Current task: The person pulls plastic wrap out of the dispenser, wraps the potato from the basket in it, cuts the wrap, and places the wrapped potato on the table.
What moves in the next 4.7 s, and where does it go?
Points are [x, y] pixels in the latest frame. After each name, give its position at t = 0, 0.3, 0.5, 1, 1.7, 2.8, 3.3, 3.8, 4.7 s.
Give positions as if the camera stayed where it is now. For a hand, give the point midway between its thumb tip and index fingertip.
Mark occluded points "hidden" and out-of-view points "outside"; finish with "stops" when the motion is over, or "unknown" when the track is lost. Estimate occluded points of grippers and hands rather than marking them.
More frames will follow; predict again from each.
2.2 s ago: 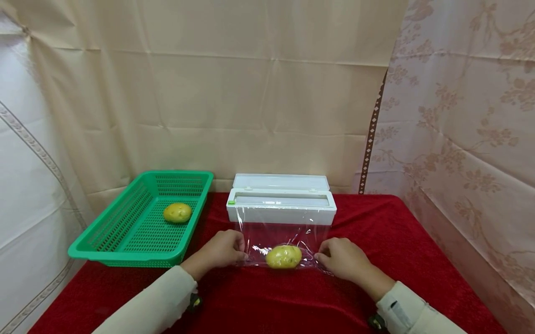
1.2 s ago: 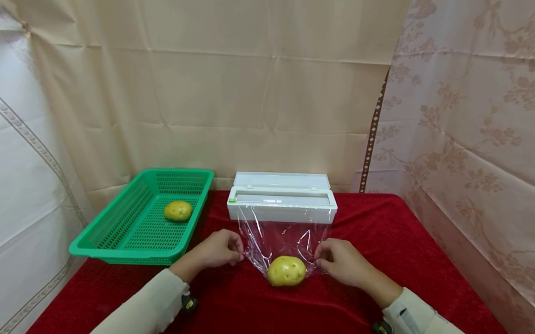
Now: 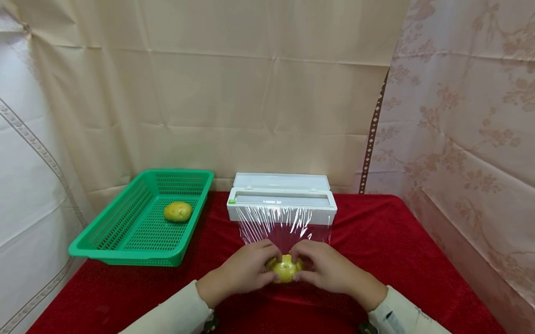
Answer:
yellow potato: [286, 269] [285, 264] [284, 259] [283, 254] [282, 246] [280, 239] stops
clear plastic wrap sheet: [285, 234] [285, 232] [284, 230] [283, 230] [282, 229] [281, 225] [282, 224] [282, 224] [277, 228]
left hand: [280, 271] [280, 261] [279, 256] [279, 247] [281, 242] [276, 233] [276, 232] [276, 233] [248, 203]
right hand: [294, 270] [293, 259] [292, 253] [288, 256] [288, 243] [286, 239] [287, 237] stops

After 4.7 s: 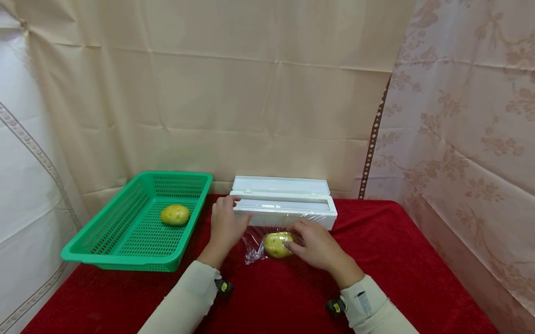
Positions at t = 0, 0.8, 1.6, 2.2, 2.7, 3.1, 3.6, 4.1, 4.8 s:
clear plastic wrap sheet: [276, 233] [307, 238] stops
small green slide cutter: [230, 205] [230, 205] [230, 205] [232, 206] [234, 206] [236, 206] [239, 206] [245, 206] [254, 207]
left hand: [247, 207] [235, 205] stops
right hand: [287, 238] [264, 216] [234, 204] [230, 204] [233, 204] [234, 204] [238, 205] [243, 206] [252, 206]

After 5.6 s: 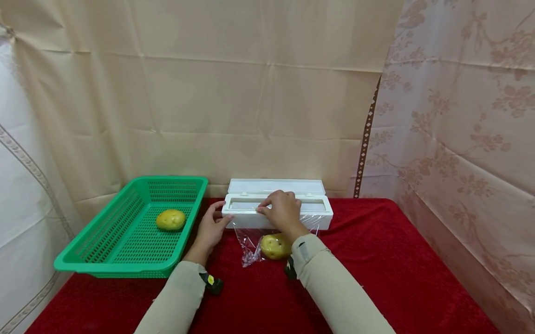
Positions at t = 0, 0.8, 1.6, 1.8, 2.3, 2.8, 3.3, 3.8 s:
small green slide cutter: [262, 209] [273, 209] [277, 209] [279, 209] [283, 209] [302, 209] [311, 208] [323, 209]
right hand: [259, 208] [271, 209] [277, 209] [279, 209] [282, 209] [302, 209] [311, 210] [323, 211]

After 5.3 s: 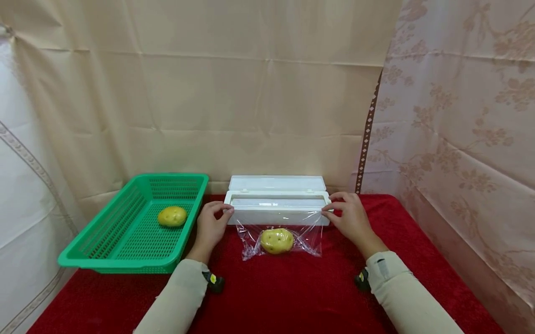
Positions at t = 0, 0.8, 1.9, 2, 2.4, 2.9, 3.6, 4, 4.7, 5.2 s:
yellow potato: [277, 241] [277, 241] [277, 241] [277, 241] [277, 242] [281, 244] [283, 264] stops
clear plastic wrap sheet: [278, 231] [280, 241] [280, 243] [280, 243] [277, 244] [285, 250] [283, 277] [283, 277] [284, 276] [283, 265]
left hand: [233, 209] [232, 234] [237, 236] [242, 238] [279, 264] [278, 258] [271, 268] [272, 270] [280, 277] [284, 272]
right hand: [324, 213] [333, 234] [326, 231] [319, 225] [281, 232] [285, 241] [289, 261] [291, 260] [290, 279] [287, 277]

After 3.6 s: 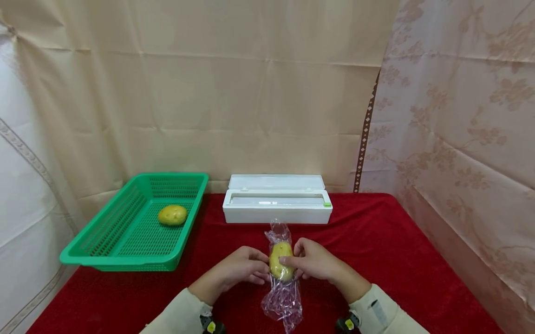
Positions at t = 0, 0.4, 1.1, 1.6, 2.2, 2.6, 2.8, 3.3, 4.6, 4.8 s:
yellow potato: [282, 262] [282, 261] [282, 261] [281, 259] [283, 263] [282, 273] stops
clear plastic wrap sheet: [282, 274] [282, 274] [282, 273] [282, 262] [283, 257] [283, 264] stops
left hand: [270, 265] [271, 267] [279, 274] [283, 269] [280, 263] [282, 269] [280, 268] [278, 265] [278, 278] [277, 279]
right hand: [288, 259] [289, 258] [289, 276] [286, 274] [289, 254] [286, 265] [286, 266] [286, 268] [292, 272] [293, 275]

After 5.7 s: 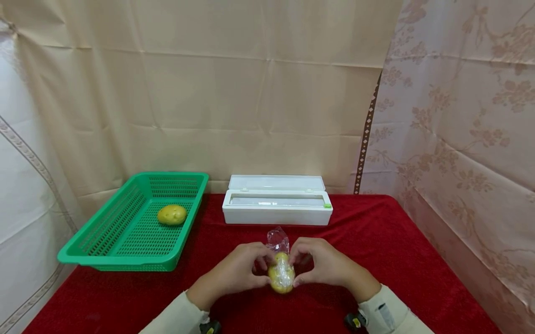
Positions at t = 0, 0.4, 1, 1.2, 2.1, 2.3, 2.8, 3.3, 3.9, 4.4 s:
yellow potato: [282, 274] [283, 276] [280, 270] [280, 268] [274, 262] [274, 259] [275, 262] stops
left hand: [276, 273] [288, 274] [274, 270] [271, 267] [265, 261] [268, 261] [274, 264] [276, 266] [277, 262] [279, 267]
right hand: [292, 275] [290, 266] [289, 262] [290, 262] [289, 264] [286, 266] [278, 270] [279, 265] [278, 261] [278, 260]

